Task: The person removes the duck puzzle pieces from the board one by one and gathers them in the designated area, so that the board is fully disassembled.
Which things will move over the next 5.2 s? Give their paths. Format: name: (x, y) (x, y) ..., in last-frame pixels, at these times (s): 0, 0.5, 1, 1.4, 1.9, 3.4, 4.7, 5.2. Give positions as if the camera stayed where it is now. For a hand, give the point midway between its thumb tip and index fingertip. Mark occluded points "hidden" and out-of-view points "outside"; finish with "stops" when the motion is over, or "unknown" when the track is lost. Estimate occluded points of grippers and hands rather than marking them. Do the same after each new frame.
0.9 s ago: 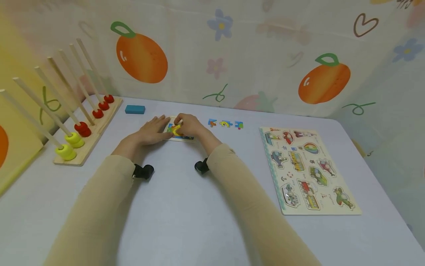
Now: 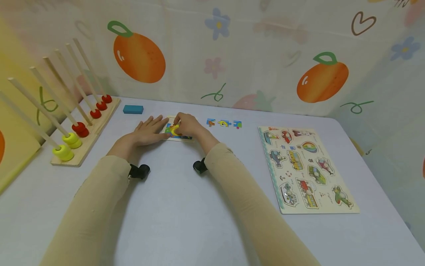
blue, green and yellow jigsaw piece: (169, 128) (169, 128) (170, 127) (171, 126) (171, 126) (177, 94) (209, 125) (208, 130)
thin white prying stick: (178, 123) (178, 123) (178, 122) (178, 122) (178, 120) (187, 90) (217, 119) (218, 123)
right hand: (172, 127) (171, 127) (172, 126) (172, 126) (173, 123) (178, 94) (208, 124) (209, 130)

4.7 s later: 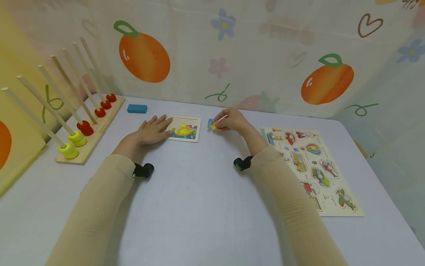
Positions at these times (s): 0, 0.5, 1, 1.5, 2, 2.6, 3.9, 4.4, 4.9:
thin white prying stick: (220, 120) (221, 124) (221, 124) (221, 125) (221, 124) (214, 118) (188, 122) stops
right hand: (212, 124) (212, 130) (212, 131) (213, 131) (213, 129) (204, 122) (181, 127) stops

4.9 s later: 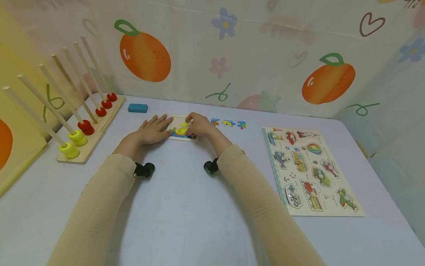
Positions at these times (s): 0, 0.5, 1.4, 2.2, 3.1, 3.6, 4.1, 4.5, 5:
yellow duck-body jigsaw piece: (183, 127) (183, 127) (183, 127) (183, 127) (184, 125) (183, 124) (186, 120) (196, 116) (212, 118)
thin white prying stick: (189, 123) (189, 122) (187, 122) (188, 121) (189, 118) (187, 118) (192, 111) (203, 106) (219, 108)
right hand: (182, 128) (182, 128) (182, 127) (180, 126) (182, 123) (181, 120) (184, 114) (193, 111) (209, 113)

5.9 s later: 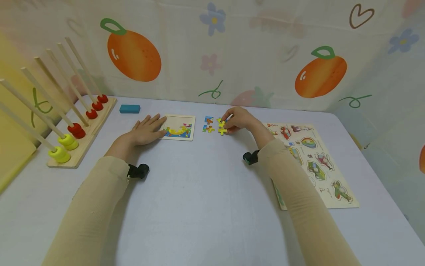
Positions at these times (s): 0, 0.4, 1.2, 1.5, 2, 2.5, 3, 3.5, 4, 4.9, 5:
thin white prying stick: (228, 118) (229, 119) (229, 118) (228, 116) (216, 117) (204, 119) (195, 122) (190, 122) stops
right hand: (219, 124) (220, 127) (219, 126) (220, 121) (209, 121) (196, 123) (188, 125) (183, 127) stops

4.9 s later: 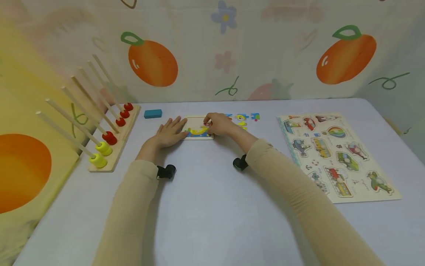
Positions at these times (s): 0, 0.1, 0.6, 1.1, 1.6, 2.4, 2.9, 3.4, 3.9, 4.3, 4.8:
thin white prying stick: (209, 122) (208, 122) (209, 122) (209, 122) (208, 121) (208, 119) (208, 118) (209, 118) (211, 117) (212, 117) (215, 116)
right hand: (202, 127) (202, 128) (202, 128) (202, 128) (202, 127) (203, 124) (202, 122) (203, 123) (203, 123) (205, 122) (207, 120)

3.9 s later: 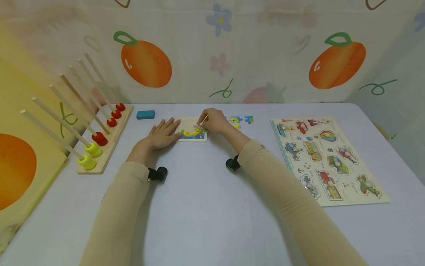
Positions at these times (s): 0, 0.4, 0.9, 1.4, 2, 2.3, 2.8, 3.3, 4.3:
pink, blue and yellow jigsaw piece: (199, 127) (200, 127) (202, 124) (220, 120) (242, 120) (248, 125) (249, 130) stops
thin white prying stick: (205, 119) (206, 119) (209, 118) (226, 112) (247, 112) (253, 118) (255, 120) (256, 120) (234, 116)
right hand: (197, 124) (198, 124) (201, 122) (218, 116) (239, 117) (245, 122) (246, 127) (247, 127) (227, 121)

